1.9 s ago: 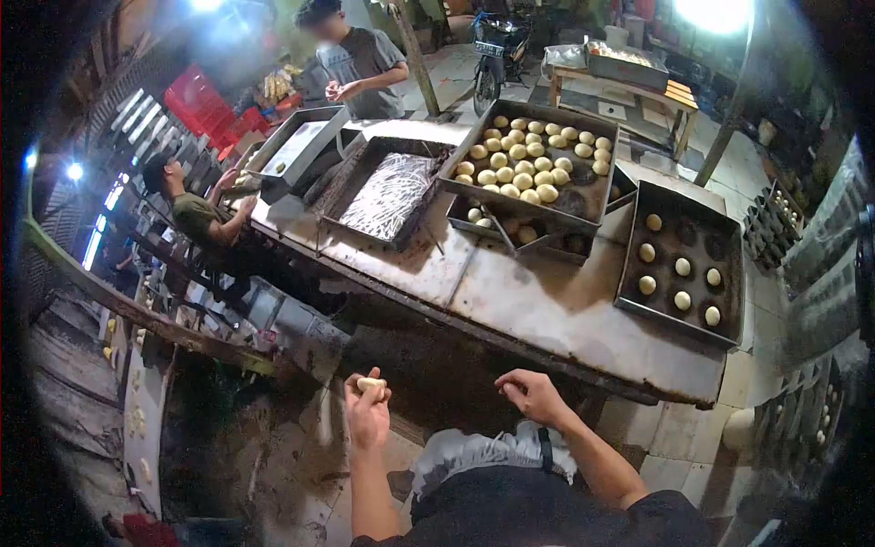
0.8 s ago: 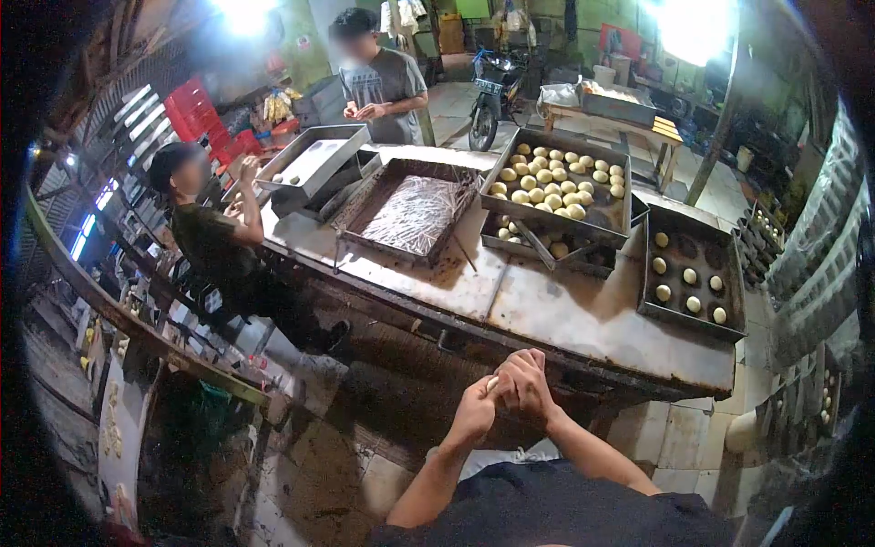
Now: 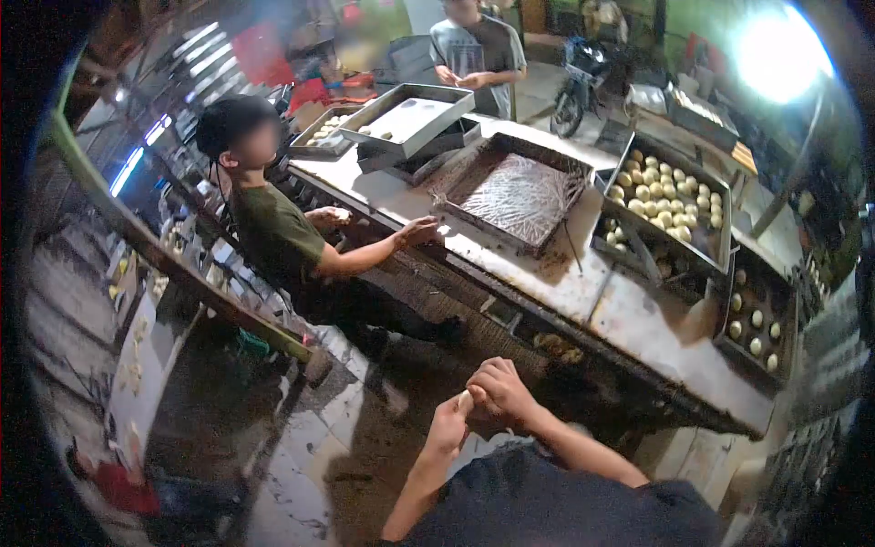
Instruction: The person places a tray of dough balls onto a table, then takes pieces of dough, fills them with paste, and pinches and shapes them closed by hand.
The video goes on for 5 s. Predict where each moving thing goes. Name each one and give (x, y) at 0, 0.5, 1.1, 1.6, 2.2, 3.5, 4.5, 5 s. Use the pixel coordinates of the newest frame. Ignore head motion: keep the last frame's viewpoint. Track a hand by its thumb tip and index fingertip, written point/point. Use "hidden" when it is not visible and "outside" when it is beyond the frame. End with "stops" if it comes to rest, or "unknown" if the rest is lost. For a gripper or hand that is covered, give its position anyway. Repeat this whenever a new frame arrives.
pale dough ball: (466, 399) (491, 296) (515, 247) (444, 250) (486, 207) (505, 247) (714, 365) (748, 321)
thin metal paste spatula: (573, 246) (568, 233) (578, 186) (565, 187) (501, 205) (570, 247) stops
left hand: (472, 392)/(483, 393) (494, 274)/(500, 278) (522, 221)/(524, 230) (447, 221)/(453, 231) (468, 178)/(483, 185) (502, 232)/(506, 207) (747, 343)/(742, 346) (735, 311)/(729, 326)
right hand: (475, 387)/(476, 384) (564, 237)/(571, 227) (575, 182)/(575, 179) (550, 193)/(551, 196) (491, 193)/(492, 189) (513, 236)/(513, 215) (737, 365)/(742, 357) (734, 323)/(737, 318)

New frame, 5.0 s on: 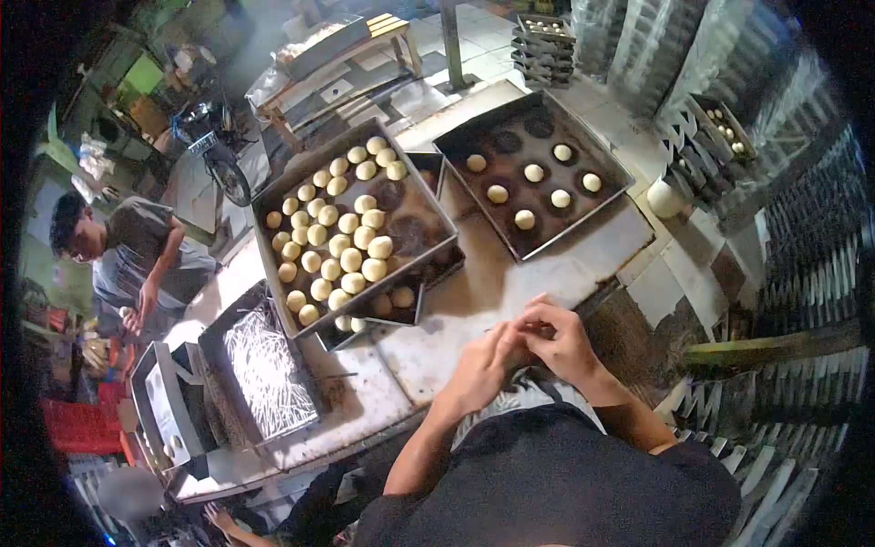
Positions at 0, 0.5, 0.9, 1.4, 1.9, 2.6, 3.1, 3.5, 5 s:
pale dough ball: (530, 264) (518, 174) (510, 128) (509, 140) stops
pale dough ball: (396, 170) (396, 170) (396, 170) (394, 167) (461, 534) outside hidden hidden hidden
left hand: (506, 330)/(516, 329) (555, 224)/(547, 212) (449, 149)/(418, 147) (399, 168)/(392, 175) (456, 532)/(448, 530) outside unknown
right hand: (519, 337)/(516, 327) (558, 217)/(537, 210) (520, 131)/(518, 112) (547, 226)/(543, 222) (505, 386)/(501, 385) unknown

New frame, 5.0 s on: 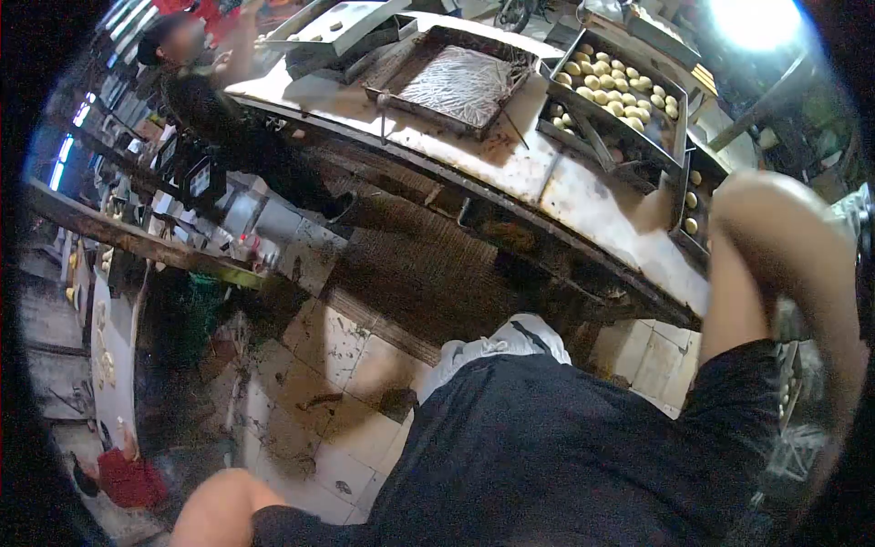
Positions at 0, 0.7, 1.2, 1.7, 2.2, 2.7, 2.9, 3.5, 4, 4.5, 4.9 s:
pale dough ball: hidden hidden hidden (477, 169) (461, 147) (430, 157) (427, 164) (472, 81) (494, 85) (436, 184) (462, 243)
thin metal paste spatula: (515, 129) (515, 129) (515, 129) (508, 114) (515, 95) (505, 98) (501, 99) (487, 104) (524, 137) stops
left hand: (171, 416)/(183, 409) (411, 406)/(411, 415) (487, 204)/(495, 210) (479, 169)/(476, 162) (464, 140)/(468, 147) (431, 156)/(437, 161) (431, 161)/(436, 169) (451, 70)/(469, 75) (496, 86)/(496, 83) (442, 171)/(438, 172) (457, 233)/(468, 224)
right hand: (752, 129)/(676, 18) (598, 350)/(595, 355) (488, 189)/(488, 182) (515, 122)/(518, 107) (526, 91)/(526, 88) (497, 80)/(500, 82) (497, 75)/(500, 76) (500, 99)/(503, 96) (511, 91)/(499, 79) (452, 186)/(454, 176) (479, 262)/(484, 245)

